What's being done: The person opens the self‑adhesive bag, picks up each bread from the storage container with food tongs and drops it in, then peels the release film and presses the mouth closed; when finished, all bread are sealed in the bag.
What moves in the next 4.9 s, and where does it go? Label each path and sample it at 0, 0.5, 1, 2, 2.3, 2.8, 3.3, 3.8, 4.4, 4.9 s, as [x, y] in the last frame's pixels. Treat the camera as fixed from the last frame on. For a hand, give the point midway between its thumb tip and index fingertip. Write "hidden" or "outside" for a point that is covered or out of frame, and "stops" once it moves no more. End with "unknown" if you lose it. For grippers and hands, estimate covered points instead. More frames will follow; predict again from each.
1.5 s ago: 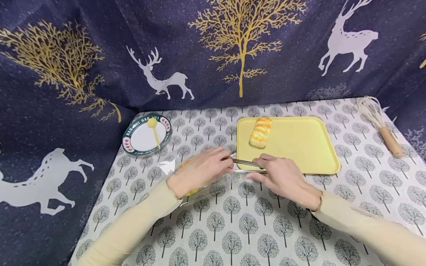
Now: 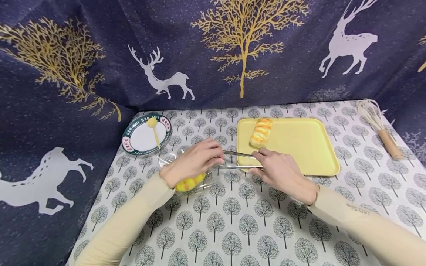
metal food tongs: [240, 160] [239, 161] [266, 163] [306, 144] [311, 134] [305, 133] [304, 127] [299, 121] [308, 133] [319, 143]
right hand: [251, 165] [250, 166] [275, 167] [317, 150] [322, 139] [316, 137] [316, 129] [309, 122] [321, 136] [333, 146]

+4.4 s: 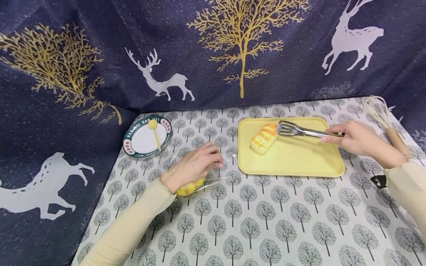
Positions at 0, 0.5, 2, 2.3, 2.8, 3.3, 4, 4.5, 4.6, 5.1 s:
metal food tongs: [311, 132] [322, 143] [304, 142] [306, 145] [293, 153] [272, 163] [252, 163] [244, 168] stops
rectangular orange-striped bread: [264, 138] [267, 140] [267, 143] [269, 146] [254, 156] [235, 166] [220, 165] [219, 170] [219, 171] [218, 175]
right hand: [324, 135] [337, 146] [316, 142] [319, 146] [306, 157] [285, 165] [266, 166] [259, 173] [258, 173] [255, 173]

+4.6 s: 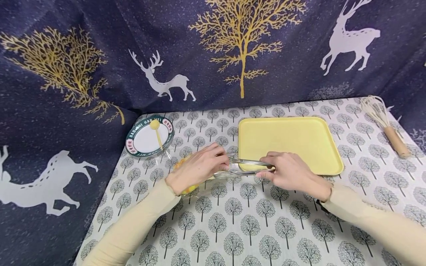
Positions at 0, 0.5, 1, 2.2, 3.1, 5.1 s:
metal food tongs: [244, 166] [241, 166] [245, 168] [287, 164] [318, 152] [368, 158]
right hand: [258, 171] [255, 171] [259, 172] [299, 168] [331, 156] [374, 165]

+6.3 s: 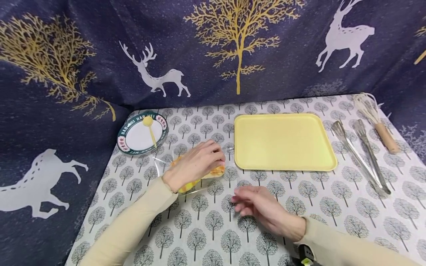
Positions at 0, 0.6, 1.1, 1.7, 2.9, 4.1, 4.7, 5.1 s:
clear self-adhesive plastic bag: [195, 174] [196, 173] [198, 170] [198, 170] [204, 157] [210, 142] stops
orange ridged bread roll: [177, 161] [177, 161] [177, 161] [177, 161] [194, 155] [198, 162] [196, 162] [191, 171]
rectangular orange-striped bread: [211, 172] [211, 172] [211, 172] [211, 172] [210, 158] [215, 152] [212, 150] [209, 151]
yellow croissant-shaped bread: [186, 186] [186, 186] [186, 186] [186, 186] [196, 181] [228, 172] [228, 164] [228, 161]
left hand: [222, 165] [225, 161] [219, 143] [217, 149] [188, 121] [171, 129] [169, 131] [167, 132]
right hand: [233, 193] [228, 183] [225, 181] [224, 181] [235, 166] [240, 133] [245, 128] [245, 126]

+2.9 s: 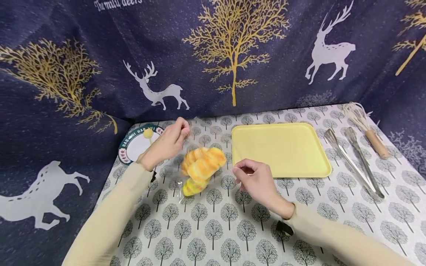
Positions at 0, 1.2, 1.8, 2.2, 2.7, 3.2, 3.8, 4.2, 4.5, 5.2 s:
clear self-adhesive plastic bag: [202, 164] [208, 149] [209, 149] [207, 150] [206, 150] [206, 149] [205, 149] [202, 146] [203, 145] [206, 147]
orange ridged bread roll: [192, 160] [196, 163] [194, 163] [190, 171] [189, 174] [190, 173] [187, 173] [186, 170] [188, 170] [189, 174]
yellow croissant-shaped bread: [194, 186] [224, 175] [224, 168] [223, 166] stops
left hand: [187, 130] [171, 138] [169, 140] [167, 141] [166, 142] [175, 142] [169, 138] [169, 136] stops
right hand: [232, 172] [234, 140] [239, 136] [239, 134] [238, 133] [237, 129] [238, 126] [235, 127] [236, 127] [237, 120]

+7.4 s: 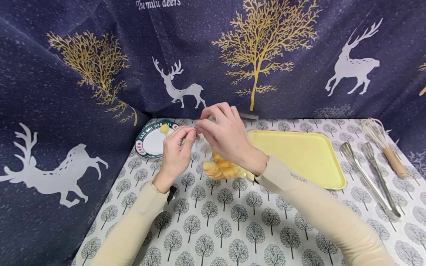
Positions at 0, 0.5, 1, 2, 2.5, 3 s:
left hand: [195, 132] [200, 132] stops
right hand: [197, 125] [200, 120] [202, 126] [202, 127] [207, 127] [204, 124]

